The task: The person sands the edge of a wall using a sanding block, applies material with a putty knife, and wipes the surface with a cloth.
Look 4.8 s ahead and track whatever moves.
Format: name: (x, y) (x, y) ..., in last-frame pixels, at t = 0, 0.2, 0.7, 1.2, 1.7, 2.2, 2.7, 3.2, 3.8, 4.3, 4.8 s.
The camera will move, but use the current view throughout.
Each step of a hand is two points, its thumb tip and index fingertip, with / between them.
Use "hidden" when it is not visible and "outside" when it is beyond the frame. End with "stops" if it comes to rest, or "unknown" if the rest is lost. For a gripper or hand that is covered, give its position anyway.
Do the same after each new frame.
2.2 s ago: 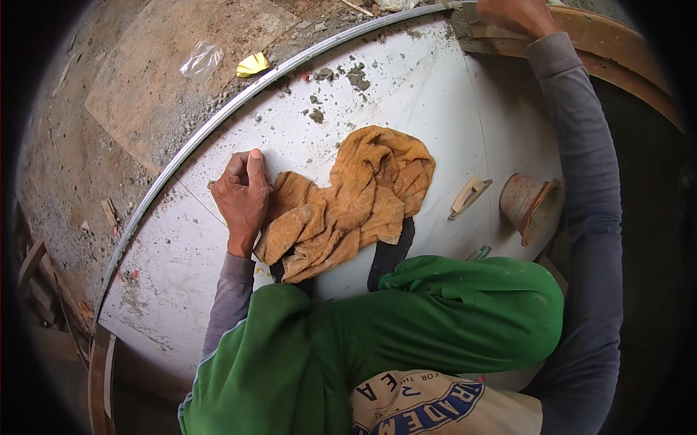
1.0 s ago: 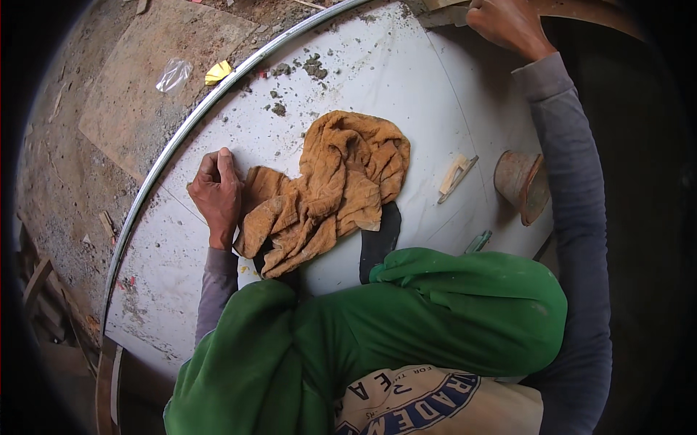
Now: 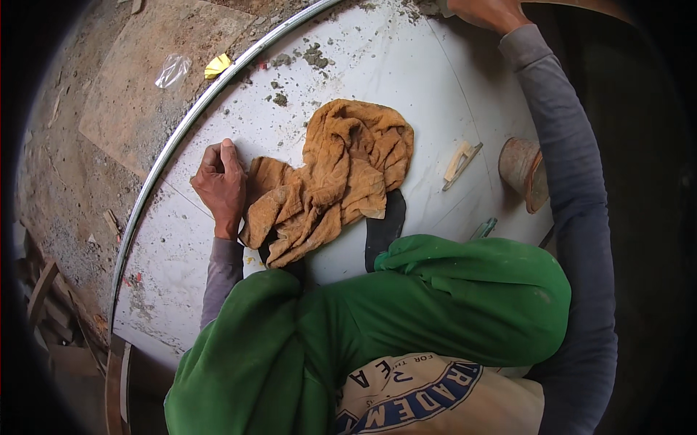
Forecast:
metal putty knife: (433, 8) (441, 6) (443, 1) (399, 39) (428, 50) (454, 35) (445, 12) (460, 53) (462, 17) (382, 32) (374, 129)
orange-brown cloth: (330, 182) (330, 182) (330, 182) (343, 162) (317, 152) (345, 132) (331, 135) (319, 138) (319, 138) (319, 138) (329, 150)
left hand: (228, 142)/(235, 154) (229, 140)/(236, 152) (229, 141)/(238, 155) (362, 150)/(374, 115) (346, 142)/(342, 120) (393, 148)/(390, 134) (376, 129)/(365, 117) (361, 36)/(352, 8) unknown
right hand: outside outside (474, 7)/(475, 7) (433, 61)/(431, 52) (441, 72)/(432, 67) (459, 47)/(458, 48) (449, 30)/(451, 38) (463, 66)/(460, 63) (492, 50)/(474, 21) (411, 55)/(399, 35) (403, 157)/(380, 127)

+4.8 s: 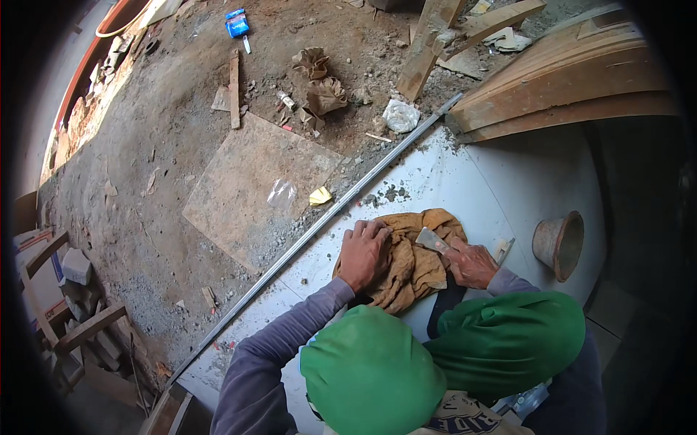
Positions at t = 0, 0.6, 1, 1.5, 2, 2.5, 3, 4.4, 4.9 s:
metal putty knife: (436, 243) (481, 173) (477, 154) (481, 146) (477, 140) (475, 138) (476, 135) (477, 149) (484, 145)
orange-brown cloth: (405, 261) (390, 250) stops
left hand: (387, 251)/(388, 229) (428, 185)/(422, 172) (486, 165)/(466, 153) (488, 160)/(473, 150) (483, 155)/(471, 145) (485, 152)/(470, 141) (485, 150)/(468, 137) (474, 146)/(475, 147) (489, 151)/(484, 150)
right hand: (457, 261)/(439, 240) (481, 188)/(475, 178) (484, 172)/(477, 163) (486, 164)/(480, 156) (484, 162)/(479, 153) (483, 160)/(478, 151) (486, 156)/(479, 147) (483, 158)/(478, 151) (498, 163)/(492, 153)

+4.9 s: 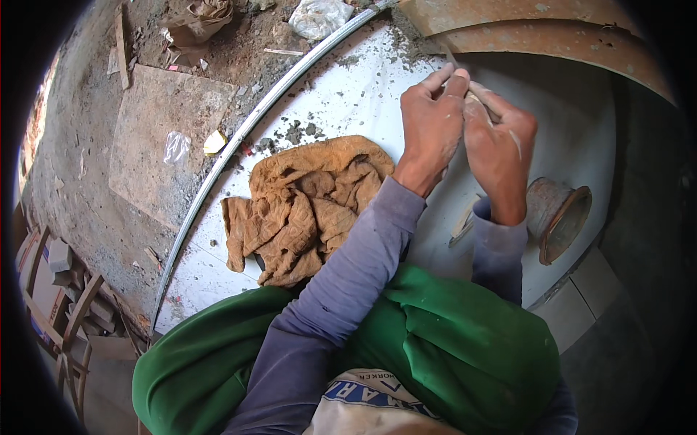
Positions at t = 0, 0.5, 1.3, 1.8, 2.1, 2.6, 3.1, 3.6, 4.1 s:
metal putty knife: (453, 63) (439, 84) (415, 63) (389, 44) (369, 44) (338, 39) (314, 78) (425, 95) (465, 101)
left hand: (463, 74)/(459, 70) (381, 72)/(381, 67) (217, 15)/(210, 19) (175, 204)/(174, 195) (182, 183)/(182, 170) (197, 180)/(196, 165) (173, 169)/(173, 155) (181, 171)/(181, 160) (181, 168)/(182, 155)
right hand: (474, 100)/(467, 80) (446, 119)/(443, 102) (424, 97)/(416, 81) (411, 69)/(405, 54) (390, 76)/(384, 58) (364, 73)/(355, 56) (343, 107)/(338, 86) (437, 130)/(436, 112) (466, 127)/(467, 112)

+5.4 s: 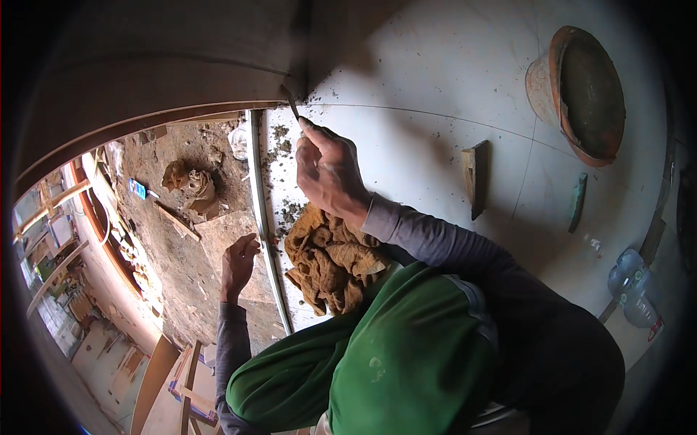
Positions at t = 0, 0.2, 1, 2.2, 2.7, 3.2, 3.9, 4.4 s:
metal putty knife: (294, 108) (301, 109) (292, 112) (299, 104) (333, 73) (317, 71) (310, 84) (313, 82)
left hand: (253, 242)/(254, 236) (256, 240)/(256, 233) (252, 245)/(251, 238) (247, 252)/(248, 245) (240, 246)/(242, 240) (246, 263)/(247, 256) stops
right hand: (303, 143)/(298, 115) (311, 142)/(308, 120) (302, 143)/(309, 158) (311, 135)/(309, 113) (355, 81)/(348, 64) (335, 58)/(340, 46) (319, 66)/(325, 61) (324, 66)/(331, 65)

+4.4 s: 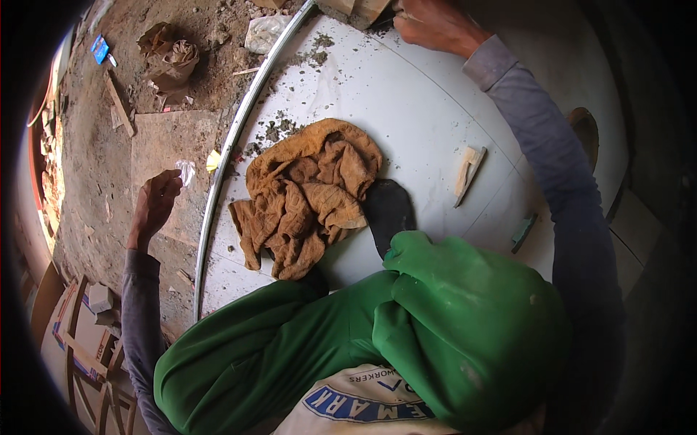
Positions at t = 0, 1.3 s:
metal putty knife: (386, 18) (406, 71)
right hand: (408, 13)/(415, 17) (437, 76)/(427, 71)

